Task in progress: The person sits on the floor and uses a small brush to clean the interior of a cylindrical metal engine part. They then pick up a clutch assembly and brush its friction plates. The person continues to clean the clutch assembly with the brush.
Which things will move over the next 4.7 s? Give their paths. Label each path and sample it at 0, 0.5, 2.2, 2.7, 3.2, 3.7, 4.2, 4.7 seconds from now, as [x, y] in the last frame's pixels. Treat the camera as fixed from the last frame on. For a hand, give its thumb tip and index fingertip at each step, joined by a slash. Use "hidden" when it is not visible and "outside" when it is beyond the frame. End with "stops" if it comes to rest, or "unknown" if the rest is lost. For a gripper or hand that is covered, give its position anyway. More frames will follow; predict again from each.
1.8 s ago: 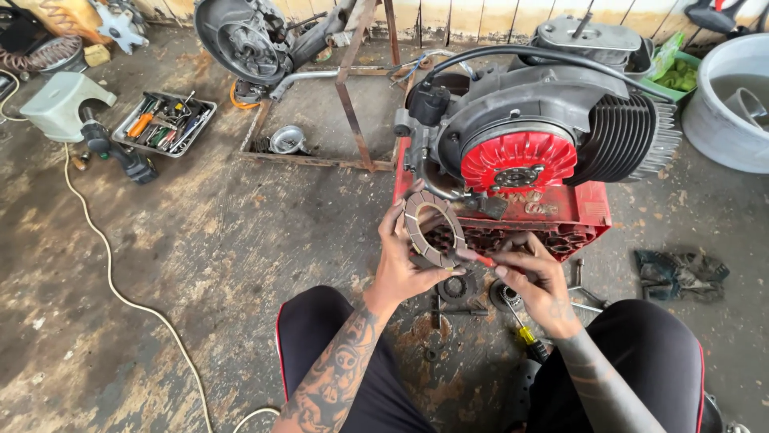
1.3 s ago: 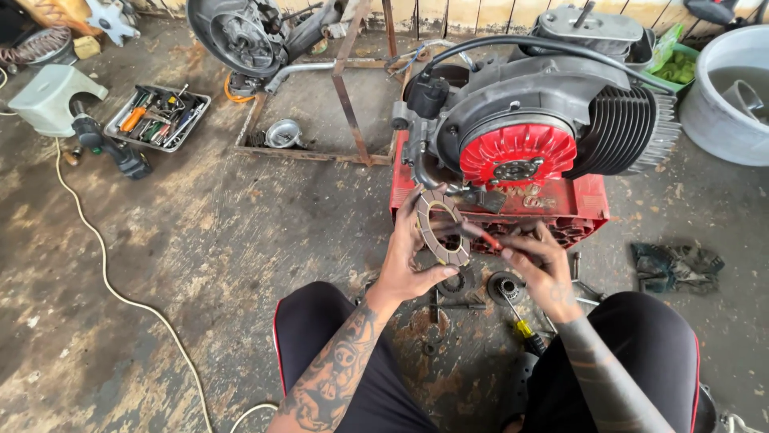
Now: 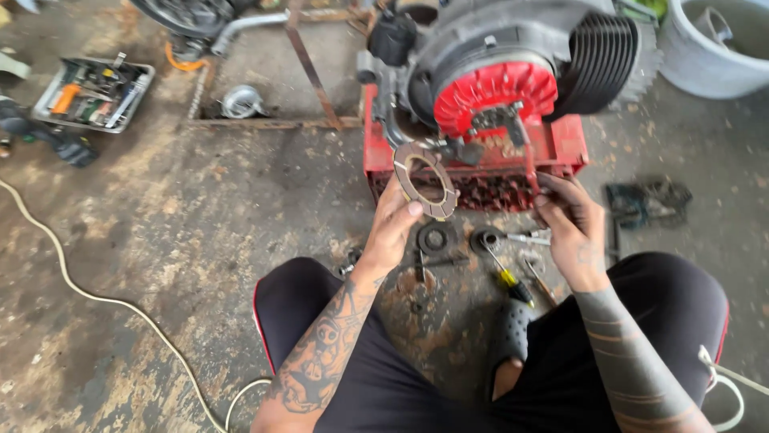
ring-shaped clutch friction plate: [424, 182] [445, 206] [272, 227] [266, 234] [264, 210] [313, 208] [301, 189] [331, 174]
small red-handled brush: [530, 166] [479, 243] [330, 253] [322, 257] [318, 233] [359, 243] [380, 213] [382, 213]
left hand: [422, 208]/[421, 151] [407, 192]/[465, 188] [216, 231]/[286, 214] [210, 239]/[278, 221] [216, 214]/[278, 204] [275, 217]/[322, 192] [252, 205]/[311, 166] [284, 185]/[342, 152]
right hand: [542, 201]/[538, 188] [498, 287]/[495, 255] unknown

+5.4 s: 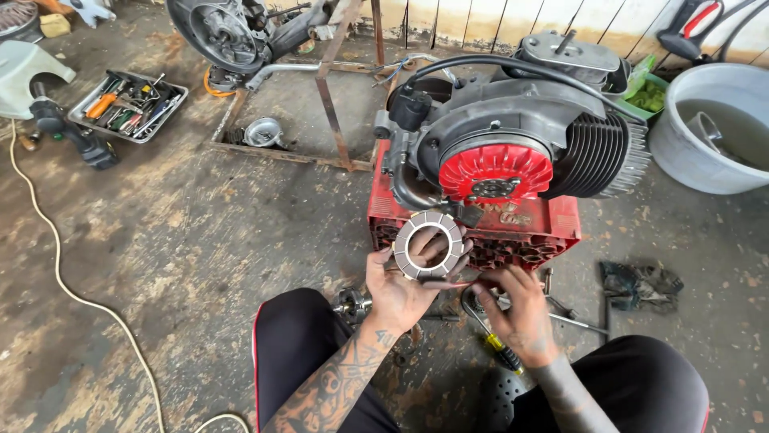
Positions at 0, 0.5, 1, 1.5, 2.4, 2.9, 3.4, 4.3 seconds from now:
ring-shaped clutch friction plate: [429, 247] [451, 252] [463, 250] [463, 252] [447, 255] [447, 257] [447, 261] [452, 264]
small red-handled brush: [469, 285] [514, 275] [523, 271] [492, 289] [515, 260] [515, 262] [503, 269] [532, 256]
left hand: [385, 245]/[436, 219] [416, 245]/[466, 226] [425, 235]/[469, 225] [426, 236]/[473, 224] [408, 240]/[454, 231] [408, 241]/[454, 233] [412, 243]/[459, 238] [419, 245]/[466, 241]
right hand: [481, 285]/[486, 277] [521, 286]/[528, 278] [524, 279]/[538, 271] [498, 290]/[513, 283] [524, 267]/[538, 263] [522, 269]/[538, 264] [519, 271]/[536, 267] [534, 263]/[551, 264]

